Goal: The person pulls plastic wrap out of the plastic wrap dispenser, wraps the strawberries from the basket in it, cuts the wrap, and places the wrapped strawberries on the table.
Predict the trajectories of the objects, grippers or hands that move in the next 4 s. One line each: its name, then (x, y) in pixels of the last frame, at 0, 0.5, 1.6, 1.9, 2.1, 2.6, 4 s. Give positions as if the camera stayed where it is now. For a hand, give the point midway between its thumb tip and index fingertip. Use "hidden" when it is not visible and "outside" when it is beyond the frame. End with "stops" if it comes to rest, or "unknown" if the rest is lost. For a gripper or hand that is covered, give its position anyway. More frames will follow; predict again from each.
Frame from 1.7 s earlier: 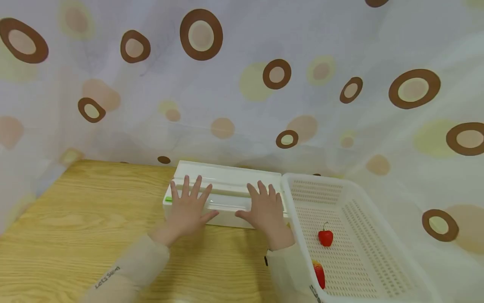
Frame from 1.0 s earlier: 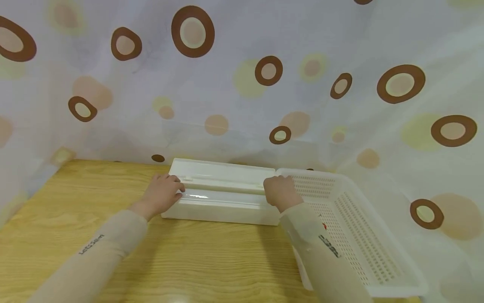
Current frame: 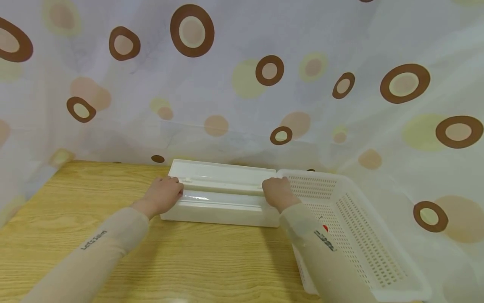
clear plastic wrap sheet: (222, 199) (230, 201) (228, 192) stops
left hand: (189, 194) (208, 196) (193, 182) (193, 175) (193, 170) (192, 166) (182, 170)
right hand: (275, 192) (277, 188) (278, 180) (278, 176) (279, 175) (281, 173) (300, 182)

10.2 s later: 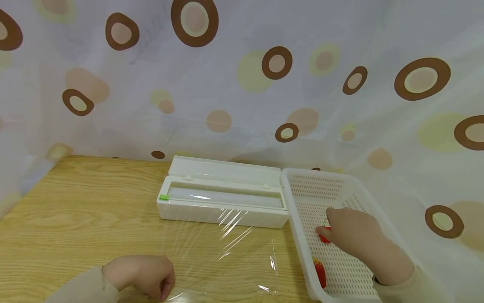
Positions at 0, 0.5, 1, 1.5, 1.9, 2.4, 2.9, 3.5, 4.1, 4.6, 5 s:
red strawberry with thin stem: (325, 237) (325, 237) (325, 235) (325, 235) (325, 234) (322, 216) (318, 199) (279, 193) (232, 231) (215, 253) (213, 259)
clear plastic wrap sheet: (223, 248) (223, 248) (223, 248) (222, 247) (222, 247) (222, 248) (222, 248) (222, 249) (219, 250) (211, 244) (208, 245)
right hand: (328, 230) (326, 216) (325, 230) (326, 231) (326, 230) (325, 213) (321, 199) (282, 191) (238, 227) (221, 248) (220, 254)

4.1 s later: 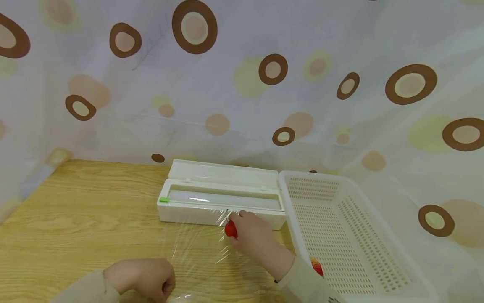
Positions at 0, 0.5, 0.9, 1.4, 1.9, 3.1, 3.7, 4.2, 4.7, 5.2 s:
red strawberry with thin stem: (231, 229) (215, 252) (213, 258) (214, 260) (214, 258) (219, 257) (217, 257) (220, 256) (218, 254) (218, 251)
clear plastic wrap sheet: (219, 251) (211, 245) (208, 246) (214, 240) (218, 237) (215, 236) (214, 235) (216, 230) (225, 236) (221, 232)
left hand: (169, 291) (170, 291) (169, 289) (176, 272) (183, 248) (217, 275) (216, 254) (223, 252) (222, 251) (220, 250)
right hand: (238, 228) (221, 249) (220, 255) (217, 255) (218, 258) (223, 246) (223, 244) (231, 241) (262, 235) (230, 248)

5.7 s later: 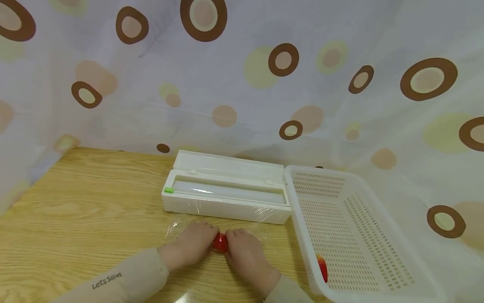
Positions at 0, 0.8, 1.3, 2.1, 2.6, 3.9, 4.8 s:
red strawberry with thin stem: (221, 243) (220, 241) (220, 233) (225, 222) (224, 217) stops
clear plastic wrap sheet: (224, 226) (223, 223) (223, 220) (226, 214) (226, 212) stops
left hand: (220, 237) (220, 234) (220, 228) (223, 219) (219, 213) (215, 213) (214, 217)
right hand: (234, 242) (236, 240) (233, 234) (236, 224) (241, 217) (244, 213) (256, 216)

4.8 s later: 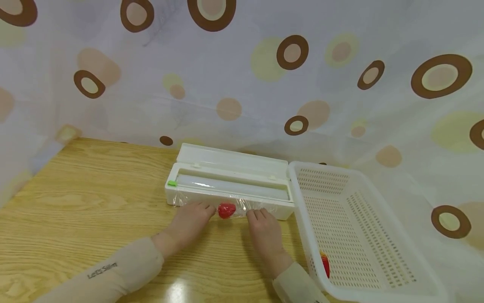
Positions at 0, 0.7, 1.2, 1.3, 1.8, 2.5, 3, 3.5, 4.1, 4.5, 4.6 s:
clear plastic wrap sheet: (228, 205) (230, 208) (229, 207) (229, 208) (226, 208) (224, 208) (208, 206) (239, 209) (244, 211) (183, 203) (184, 203)
green slide cutter: (172, 183) (172, 183) (172, 183) (172, 183) (172, 183) (172, 183) (172, 183) (172, 183) (174, 183) (178, 184) (184, 185)
left hand: (217, 211) (222, 213) (222, 209) (219, 209) (186, 198) (186, 200) (183, 197) stops
right hand: (259, 212) (258, 221) (257, 218) (258, 217) (258, 218) (254, 217) (227, 203) (183, 186) (188, 187) (197, 187) (200, 187)

